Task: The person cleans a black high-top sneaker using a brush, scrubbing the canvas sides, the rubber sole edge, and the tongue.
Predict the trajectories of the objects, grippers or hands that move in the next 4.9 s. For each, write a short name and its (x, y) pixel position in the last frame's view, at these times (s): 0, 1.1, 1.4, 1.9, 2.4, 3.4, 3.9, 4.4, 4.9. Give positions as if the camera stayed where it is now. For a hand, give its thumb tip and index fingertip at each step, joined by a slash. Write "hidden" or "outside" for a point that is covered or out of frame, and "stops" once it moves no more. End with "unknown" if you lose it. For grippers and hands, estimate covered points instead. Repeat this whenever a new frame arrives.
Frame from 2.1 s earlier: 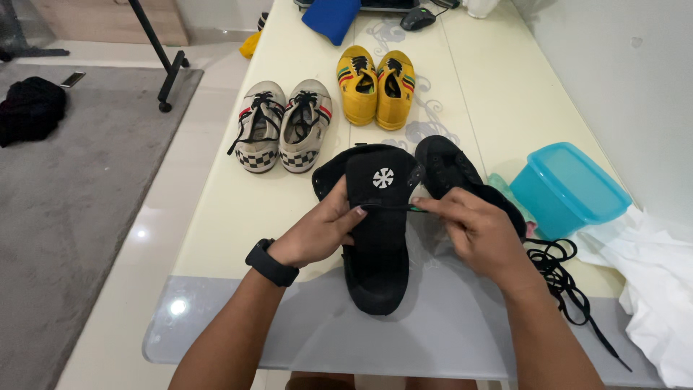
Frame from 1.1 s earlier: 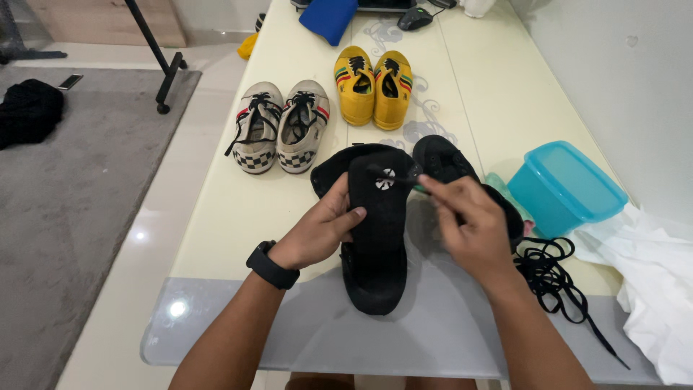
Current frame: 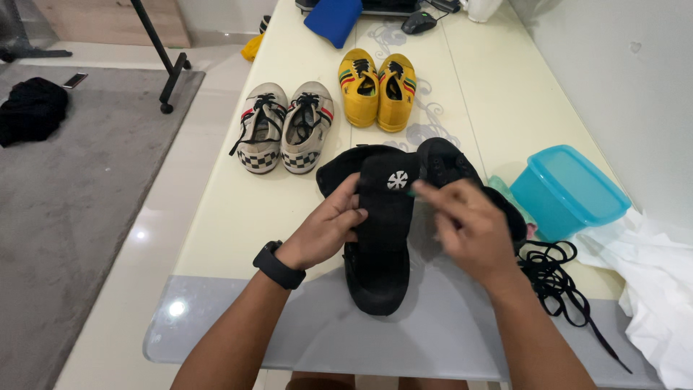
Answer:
black and green toothbrush: (414, 193) (405, 234) (410, 237) (410, 244) (419, 276) (422, 271) (428, 289) (431, 302) (425, 276)
left hand: (361, 218)/(379, 183) (366, 213)/(381, 192) (379, 221)/(384, 201) (374, 222)/(372, 187) (369, 219)/(374, 196) (366, 210)/(370, 184) (371, 217)/(376, 198) stops
right hand: (441, 216)/(417, 193) (419, 242)/(402, 238) (419, 245)/(409, 244) (417, 256)/(409, 247) (417, 283)/(425, 285) (450, 293)/(432, 282) (446, 313)/(431, 293) (442, 323)/(425, 299) (440, 296)/(418, 272)

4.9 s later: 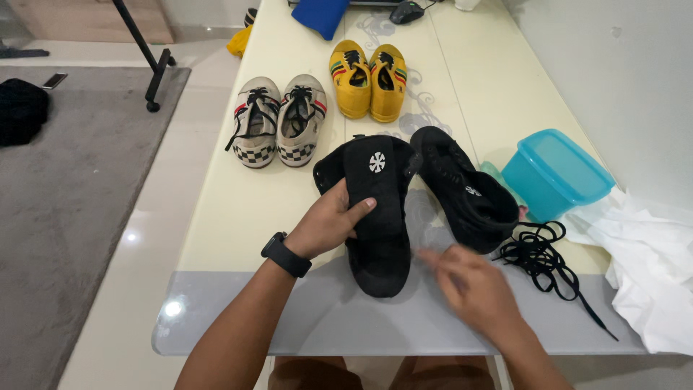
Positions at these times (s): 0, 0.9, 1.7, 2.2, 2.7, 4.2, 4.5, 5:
black and green toothbrush: (424, 260) (407, 219) (422, 186) (427, 187) (433, 205) (429, 180) (433, 174) (440, 171)
left hand: (373, 206)/(375, 186) (371, 205)/(381, 203) (368, 200)/(379, 198) (371, 202)/(381, 183) (374, 197)/(382, 183) (365, 217)/(370, 164) (375, 228)/(379, 170) (368, 219)/(376, 167)
right hand: (440, 278)/(418, 257) (407, 231)/(409, 229) (432, 188)/(424, 181) (453, 190)/(426, 185) (459, 210)/(438, 211) (448, 194)/(428, 179) (450, 187)/(433, 167) (461, 185)/(444, 169)

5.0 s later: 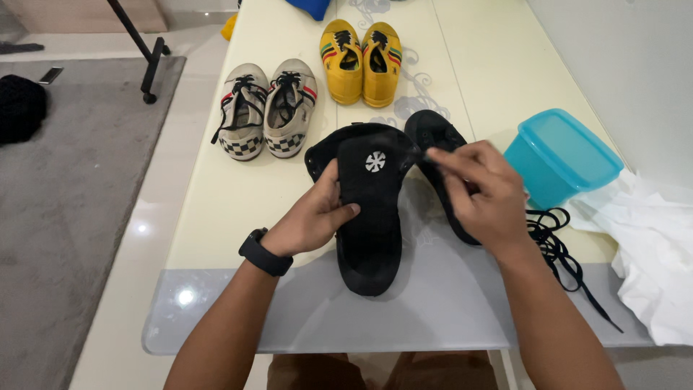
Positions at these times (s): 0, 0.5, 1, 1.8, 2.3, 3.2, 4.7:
black and green toothbrush: (429, 160) (409, 179) (426, 161) (395, 205) (406, 223) (418, 206) (419, 195)
left hand: (355, 213)/(362, 157) (356, 209)/(365, 158) (346, 191)/(362, 167) (360, 201)/(366, 183) (352, 198)/(360, 171) (357, 196)/(363, 166) (349, 194)/(364, 177)
right hand: (452, 174)/(432, 158) (426, 187)/(413, 180) (445, 171)/(428, 161) (410, 219)/(397, 213) (419, 232)/(411, 230) (432, 212)/(419, 215) (432, 202)/(418, 200)

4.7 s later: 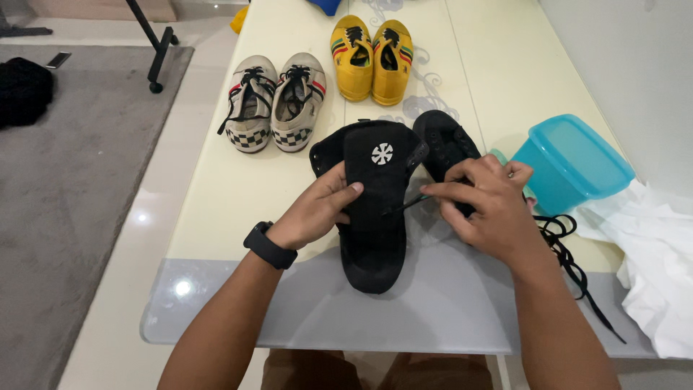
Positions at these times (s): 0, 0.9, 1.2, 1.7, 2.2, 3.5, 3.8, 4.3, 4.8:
black and green toothbrush: (427, 195) (431, 197) (434, 197) (449, 167) (438, 159) (425, 171) (428, 170) (435, 172) (443, 165)
right hand: (440, 202)/(426, 199) (458, 200)/(429, 201) (463, 197)/(432, 200) (459, 180)/(444, 169) (458, 175)/(440, 157) (445, 180)/(429, 165) (446, 181)/(430, 168) (452, 184)/(438, 170) (463, 179)/(445, 164)

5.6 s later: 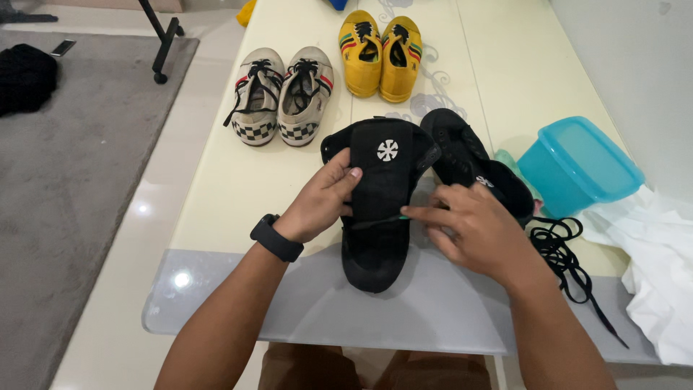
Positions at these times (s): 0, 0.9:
black and green toothbrush: (405, 217) (435, 261)
right hand: (429, 234)/(411, 223) (456, 287)/(436, 262)

